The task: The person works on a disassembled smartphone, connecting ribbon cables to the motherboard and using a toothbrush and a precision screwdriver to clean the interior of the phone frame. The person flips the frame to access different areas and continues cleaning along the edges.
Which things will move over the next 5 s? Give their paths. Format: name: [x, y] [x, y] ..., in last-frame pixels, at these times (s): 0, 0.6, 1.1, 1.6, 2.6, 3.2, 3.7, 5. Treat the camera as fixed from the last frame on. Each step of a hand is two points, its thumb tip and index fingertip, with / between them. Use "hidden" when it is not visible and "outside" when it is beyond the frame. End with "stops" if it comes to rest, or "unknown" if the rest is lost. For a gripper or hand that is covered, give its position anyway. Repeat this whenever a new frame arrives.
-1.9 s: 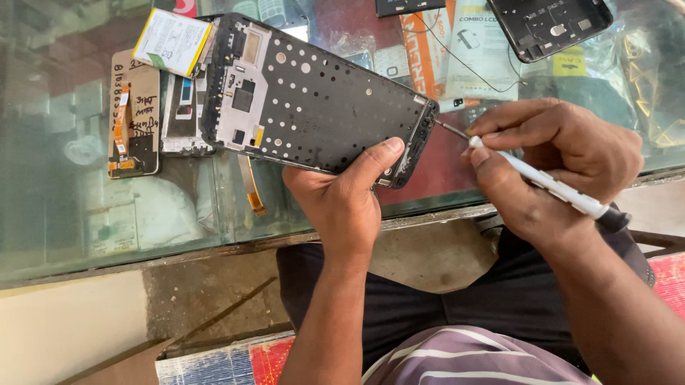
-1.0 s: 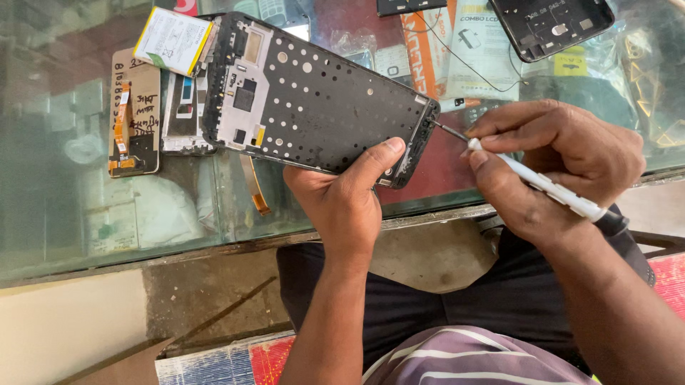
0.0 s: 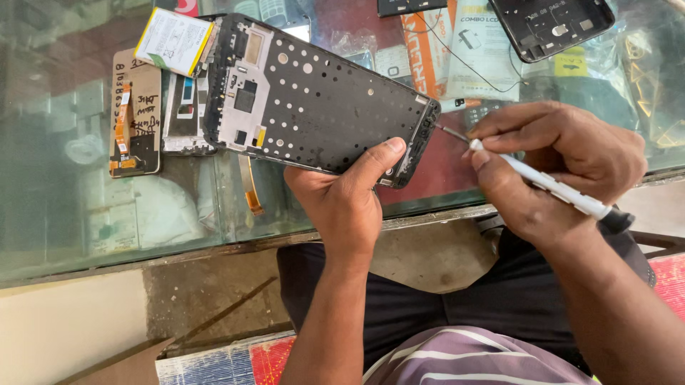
smartphone frame with motherboard: [321, 102] [328, 103] [340, 101] [356, 102] [444, 196] [445, 186] [447, 174] [447, 181]
white precision screwdriver: [537, 176] [579, 122] [531, 121] [533, 128] [565, 109] [557, 139] [551, 149] [556, 155]
left hand: [394, 142]/[377, 131] [395, 147]/[378, 131] [405, 155]/[393, 137] [412, 165]/[404, 142] [380, 163]/[374, 130] [418, 180]/[414, 154] [415, 191]/[413, 170] [391, 196]/[408, 178]
right hand: [482, 145]/[499, 145] [532, 95]/[540, 87] [456, 136]/[503, 136] [453, 140]/[509, 149] [483, 141]/[545, 136] [485, 162]/[542, 166] [473, 169]/[526, 175] [477, 182]/[529, 183]

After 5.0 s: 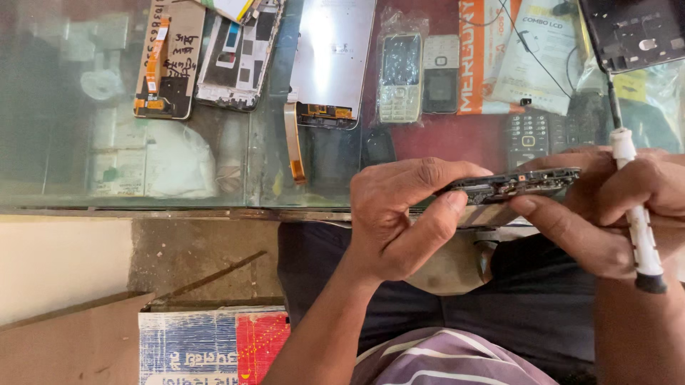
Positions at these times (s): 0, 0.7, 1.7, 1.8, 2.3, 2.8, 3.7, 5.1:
smartphone frame with motherboard: [507, 187] [483, 202] [441, 187] [443, 192] [449, 169] [453, 136] stops
white precision screwdriver: [630, 180] [618, 161] [542, 274] [531, 270] [545, 244] outside outside [618, 139]
silver-backed display panel with ribbon cable: [331, 61] [331, 61] [331, 61] [331, 61] [331, 61] [331, 61] [322, 68] [351, 122]
left hand: [453, 192]/[476, 176] [438, 171]/[458, 147] [413, 115]/[405, 92] [414, 112]/[405, 97] [312, 209]/[314, 195] [261, 127]/[264, 101] [281, 139]/[285, 123] [300, 89]/[313, 79]
right hand: [529, 194]/[592, 204] [525, 170]/[587, 200] [472, 290]/[488, 248] [472, 280]/[478, 240] [480, 258]/[492, 208] [679, 160]/[670, 137] outside [652, 136]/[667, 121]

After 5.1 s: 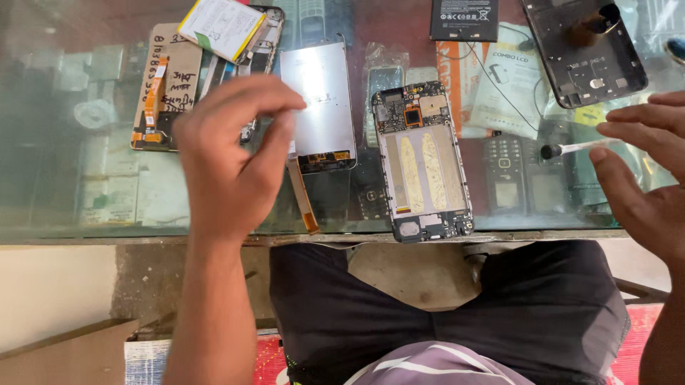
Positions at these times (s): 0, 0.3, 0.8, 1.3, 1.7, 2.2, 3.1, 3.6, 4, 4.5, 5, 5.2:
left hand: [289, 112]/[302, 104] [407, 51]/[415, 43] [406, 73]/[414, 64] [406, 99]/[411, 89] [404, 99]/[411, 90] [401, 96]/[408, 92] [397, 100]/[405, 94] [396, 97]/[406, 91] [389, 88]/[404, 90] [390, 89]/[403, 91] [375, 84]/[394, 82] [378, 86]/[393, 83]
right hand: [602, 153]/[612, 140] [544, 145]/[544, 119] [508, 101]/[512, 89] [467, 109]/[474, 101] [469, 106]/[468, 105] [464, 115]/[461, 103] [465, 95]/[449, 89] [449, 103]/[431, 88] [441, 105]/[439, 91] [489, 56]/[496, 49] [424, 127]/[422, 103] [422, 132]/[419, 107]

